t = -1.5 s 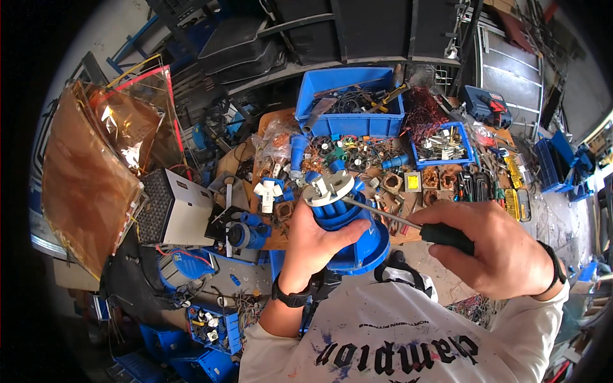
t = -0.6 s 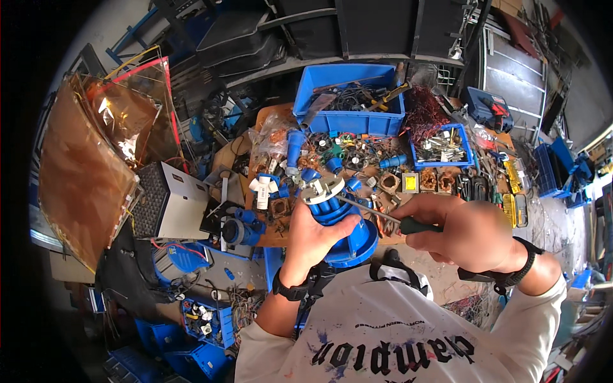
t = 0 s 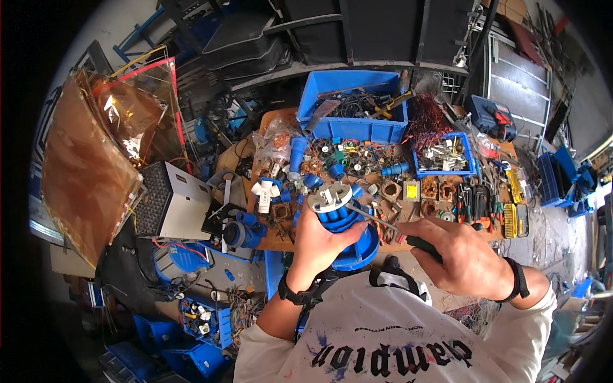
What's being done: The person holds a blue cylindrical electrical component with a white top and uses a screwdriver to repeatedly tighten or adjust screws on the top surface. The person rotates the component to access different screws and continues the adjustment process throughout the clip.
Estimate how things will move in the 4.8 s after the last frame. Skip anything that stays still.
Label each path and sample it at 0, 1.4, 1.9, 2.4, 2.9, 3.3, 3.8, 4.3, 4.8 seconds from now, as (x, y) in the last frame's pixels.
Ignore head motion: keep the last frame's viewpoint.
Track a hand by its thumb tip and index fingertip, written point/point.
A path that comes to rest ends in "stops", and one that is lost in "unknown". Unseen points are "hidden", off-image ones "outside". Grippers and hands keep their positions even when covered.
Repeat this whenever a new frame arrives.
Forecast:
blue cylindrical electrical connector with white top: (338, 214) (342, 217) (343, 221) (340, 223) (334, 221) (334, 220) (331, 213) (331, 214) (320, 213)
green-handled screwdriver: (403, 233) (425, 242) (427, 247) (426, 250) (425, 258) (415, 262) (395, 261) (394, 267) (388, 273)
left hand: (362, 226)/(342, 191) (372, 229)/(332, 190) (375, 233)/(333, 194) (371, 235)/(328, 195) (364, 234)/(313, 192) (363, 230)/(312, 191) (363, 221)/(309, 189) (362, 221)/(310, 191) (354, 218)/(296, 192)
right hand: (421, 251)/(404, 229) (439, 262)/(428, 238) (440, 265)/(430, 240) (437, 269)/(426, 244) (439, 279)/(427, 254) (428, 284)/(418, 259) (403, 289)/(397, 261) (403, 294)/(398, 267) (407, 292)/(398, 276)

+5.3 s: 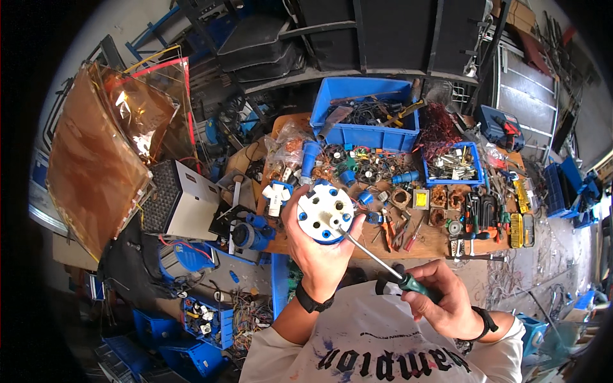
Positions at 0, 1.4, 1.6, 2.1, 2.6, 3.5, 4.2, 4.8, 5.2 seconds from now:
blue cylindrical electrical connector with white top: (326, 215) (301, 208) (302, 208) (304, 213) (303, 211) (309, 205) (350, 203) (408, 212) (430, 209)
green-handled screwdriver: (395, 274) (383, 276) (382, 277) (383, 277) (383, 276) (381, 261) (421, 247) (472, 247) (486, 248)
left hand: (361, 219)/(304, 194) (344, 207)/(273, 196) (344, 208)/(274, 196) (343, 210)/(277, 197) (341, 209)/(277, 196) (345, 207)/(285, 182) (381, 210)/(328, 181) (432, 215)/(388, 191) (446, 216)/(414, 188)
right hand: (407, 299)/(410, 277) (399, 299)/(398, 283) (395, 297)/(398, 278) (399, 300)/(400, 275) (398, 297)/(401, 275) (401, 281)/(399, 269) (440, 273)/(443, 254) (489, 265)/(488, 248) (499, 270)/(501, 245)

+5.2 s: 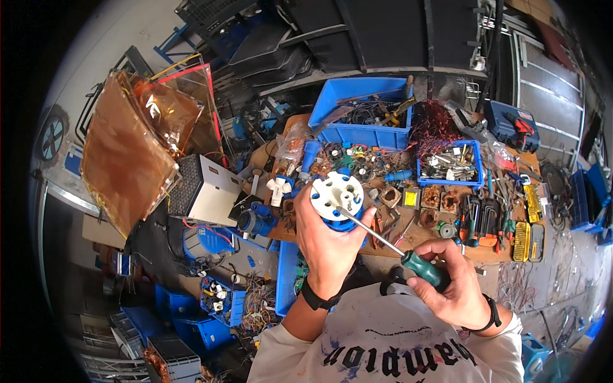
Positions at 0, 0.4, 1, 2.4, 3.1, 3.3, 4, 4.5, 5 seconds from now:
blue cylindrical electrical connector with white top: (338, 203) (359, 211) (377, 215) (372, 235) (357, 227) (346, 222) (337, 236) (337, 241) (333, 246)
green-handled screwdriver: (397, 251) (442, 224) (448, 207) (427, 207) (441, 205) (439, 234) (421, 241) (425, 248) (423, 250)
left hand: (367, 212)/(314, 182) (389, 221)/(352, 182) (400, 222)/(366, 177) (372, 267)/(371, 196) (375, 254)/(346, 194) (368, 249)/(334, 195) (361, 261)/(328, 208) (361, 263)/(328, 213) (358, 269)/(324, 221)
right hand: (414, 280)/(421, 252) (406, 263)/(426, 241) (405, 256)/(424, 226) (428, 250)/(416, 232) (425, 234)/(441, 226) (439, 258)/(454, 233) (440, 262)/(443, 234) (443, 269)/(451, 239) (440, 278)/(452, 243)

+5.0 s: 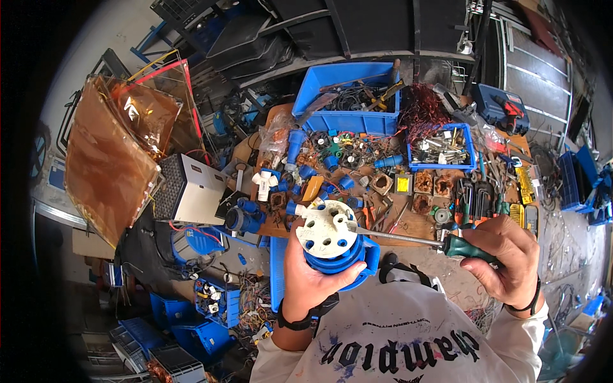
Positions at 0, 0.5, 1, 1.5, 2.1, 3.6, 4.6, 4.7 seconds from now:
blue cylindrical electrical connector with white top: (334, 244) (334, 244) (337, 241) (337, 238) (331, 242) (329, 259) (336, 244) (337, 245)
green-handled screwdriver: (436, 243) (435, 245) (436, 242) (435, 237) (432, 246) (433, 261) (434, 248) (434, 249)
left hand: (364, 267)/(323, 217) (365, 267)/(323, 216) (366, 263)/(325, 214) (366, 263)/(324, 211) (362, 270)/(318, 214) (363, 286)/(321, 227) (366, 273)/(320, 218) (366, 274)/(321, 217)
right hand: (455, 271)/(468, 234) (457, 276)/(472, 239) (457, 272)/(469, 236) (454, 267)/(465, 232) (455, 267)/(460, 241) (459, 280)/(473, 250) (454, 275)/(466, 246) (453, 275)/(466, 245)

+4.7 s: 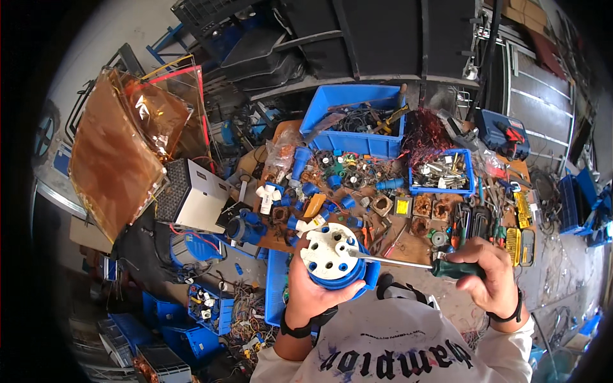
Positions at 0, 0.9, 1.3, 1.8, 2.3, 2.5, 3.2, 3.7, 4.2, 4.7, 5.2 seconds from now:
blue cylindrical electrical connector with white top: (335, 259) (327, 261) (308, 256) (282, 235) (276, 223) (276, 222) (278, 218) (279, 223) (276, 228) (274, 231) (274, 232)
green-handled screwdriver: (425, 267) (414, 261) (390, 255) (348, 243) (325, 242) (321, 241) (330, 244) (330, 253) (328, 260) (325, 265) (324, 265)
left hand: (361, 288)/(322, 233) (352, 286)/(313, 237) (335, 281)/(294, 230) (301, 262)/(276, 215) (283, 247)/(278, 204) (285, 246)/(278, 203) (287, 244)/(279, 198) (289, 251)/(281, 203) (285, 256)/(279, 207) (282, 259)/(276, 207) (283, 260)/(276, 209)
right hand: (443, 292)/(456, 265) (437, 284)/(441, 253) (414, 276)/(419, 250) (367, 272)/(378, 238) (334, 271)/(348, 241) (324, 268)/(346, 242) (338, 270)/(350, 245) (338, 280)/(352, 257) (335, 288)/(348, 265) (331, 292)/(346, 272) (330, 292)/(347, 272)

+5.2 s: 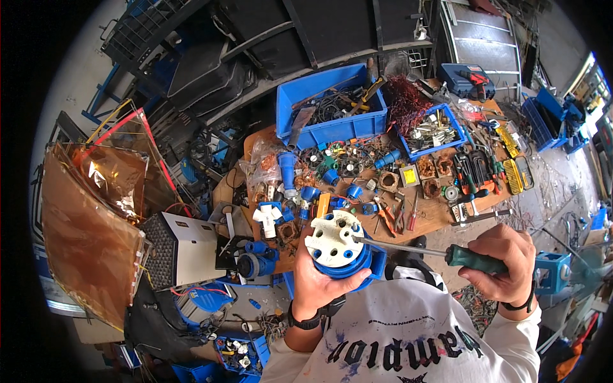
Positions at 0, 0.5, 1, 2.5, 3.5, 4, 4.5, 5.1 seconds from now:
left hand: (369, 275)/(328, 222) (370, 274)/(329, 224) (371, 273)/(328, 224) (369, 270)/(329, 225) (376, 278)/(335, 229) (379, 279)/(345, 229) stops
right hand: (454, 275)/(473, 244) (455, 273)/(473, 241) (460, 284)/(477, 240) (470, 282)/(489, 237) (488, 279)/(489, 244) (500, 269)/(488, 243) (481, 285)/(488, 248) (462, 280)/(489, 251)

